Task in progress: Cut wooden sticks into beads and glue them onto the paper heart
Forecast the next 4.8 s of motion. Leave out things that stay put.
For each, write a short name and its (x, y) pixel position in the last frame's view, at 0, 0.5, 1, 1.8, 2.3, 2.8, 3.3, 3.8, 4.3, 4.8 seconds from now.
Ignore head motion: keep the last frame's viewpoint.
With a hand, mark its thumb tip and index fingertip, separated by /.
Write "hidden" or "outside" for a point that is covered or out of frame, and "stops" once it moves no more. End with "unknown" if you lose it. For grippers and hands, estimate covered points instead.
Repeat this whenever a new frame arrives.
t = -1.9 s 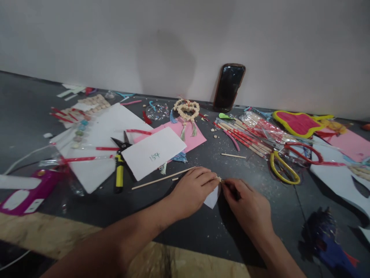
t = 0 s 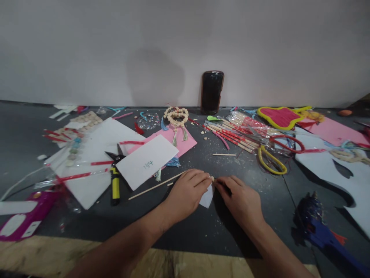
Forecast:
left hand: (205, 188)/(214, 180) (204, 189)/(214, 180) (205, 189)/(214, 181) (206, 188)/(213, 179) (201, 183)/(210, 176) (197, 196)/(198, 191) (199, 238)/(202, 233) (214, 184)/(217, 177) stops
right hand: (219, 182)/(217, 181) (219, 182)/(217, 182) (219, 183)/(218, 183) (220, 187)/(218, 181) (229, 185)/(221, 180) (255, 185)/(264, 206) (286, 237)/(302, 256) (219, 190)/(221, 180) (219, 186)/(222, 184) (221, 185)/(221, 186)

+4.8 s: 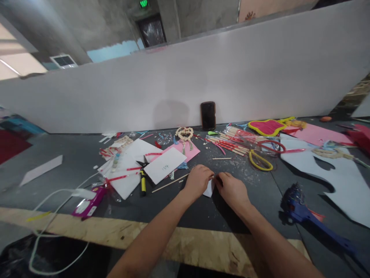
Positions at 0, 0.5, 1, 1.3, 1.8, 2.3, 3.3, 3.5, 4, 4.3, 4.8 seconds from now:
blue hot glue gun: (304, 214) (304, 214) (304, 214) (304, 214) (304, 214) (304, 214) (357, 209) (366, 214) outside stops
left hand: (213, 177)/(214, 176) (213, 177)/(215, 176) (195, 176)/(199, 170) (218, 212)/(218, 198) (287, 254)/(278, 229) outside (186, 214)/(188, 196) (189, 196)/(192, 179) (216, 205)/(216, 194) (214, 207)/(214, 194) (215, 209)/(213, 194)
right hand: (217, 179)/(218, 181) (218, 179)/(218, 180) (257, 208)/(247, 200) (280, 254)/(266, 241) outside/(313, 275) outside outside outside (285, 238)/(272, 221) (252, 208)/(239, 197) (216, 179)/(217, 174)

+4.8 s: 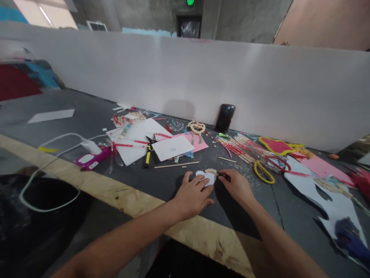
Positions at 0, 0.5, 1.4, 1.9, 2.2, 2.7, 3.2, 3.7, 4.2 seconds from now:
short wooden stick: (228, 160) (228, 160) (228, 160) (228, 160) (228, 160) (228, 160) (228, 160) (232, 179) (238, 213)
left hand: (214, 201)/(214, 187) (213, 200)/(212, 187) (213, 199)/(213, 186) (206, 183)/(207, 172) (247, 188)/(254, 185) (320, 233)/(333, 239) (268, 203)/(272, 188) (244, 162)/(241, 163) (245, 215)/(249, 216)
right hand: (219, 175)/(220, 172) (219, 174)/(217, 174) (224, 179)/(222, 175) (301, 243)/(288, 239) (327, 262)/(324, 238) (343, 270)/(357, 245) outside outside/(349, 277) outside

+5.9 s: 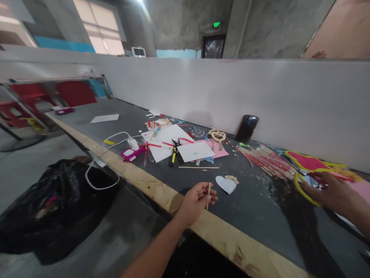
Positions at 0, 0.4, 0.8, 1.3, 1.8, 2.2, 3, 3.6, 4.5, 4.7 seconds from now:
scissors with red and yellow handles: hidden (362, 199) outside (290, 269) (277, 259) (276, 259) (280, 265) (282, 273) (285, 276) (285, 275)
short wooden stick: (209, 195) (205, 194) (206, 198) (247, 224) (243, 232) (246, 234) (248, 241) (246, 248) (254, 256) (254, 254)
left hand: (213, 195)/(212, 186) (211, 195)/(212, 189) (215, 202)/(215, 198) (265, 233)/(265, 233) (269, 246)/(274, 251) (274, 246)/(277, 259) (269, 246)/(278, 258) (284, 263)/(278, 267) (272, 263)/(281, 271) (268, 261)/(281, 271)

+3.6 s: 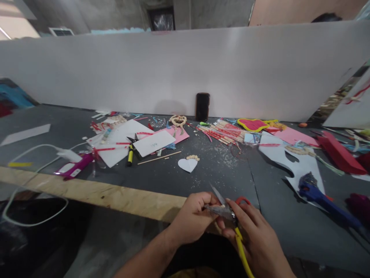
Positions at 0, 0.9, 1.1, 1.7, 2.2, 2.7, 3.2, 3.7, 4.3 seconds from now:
scissors with red and yellow handles: (232, 215) (237, 216) (236, 216) (236, 219) (230, 209) (225, 206) (250, 168) (247, 160) (246, 161)
short wooden stick: (213, 208) (221, 211) (221, 210) (226, 212) (220, 203) (219, 203) (235, 160) stops
left hand: (224, 210)/(221, 215) (219, 213)/(225, 217) (216, 214)/(225, 216) (223, 215)/(221, 222) (213, 203)/(217, 208) (207, 198)/(209, 206) (185, 164)/(192, 156) (193, 165)/(197, 157) (193, 165)/(197, 157)
right hand: (228, 227)/(227, 201) (231, 222)/(236, 207) (227, 227)/(235, 204) (240, 226)/(234, 212) (240, 222)/(232, 206) (228, 223)/(227, 199) (243, 177)/(251, 162) (240, 165)/(250, 157) (240, 167)/(249, 158)

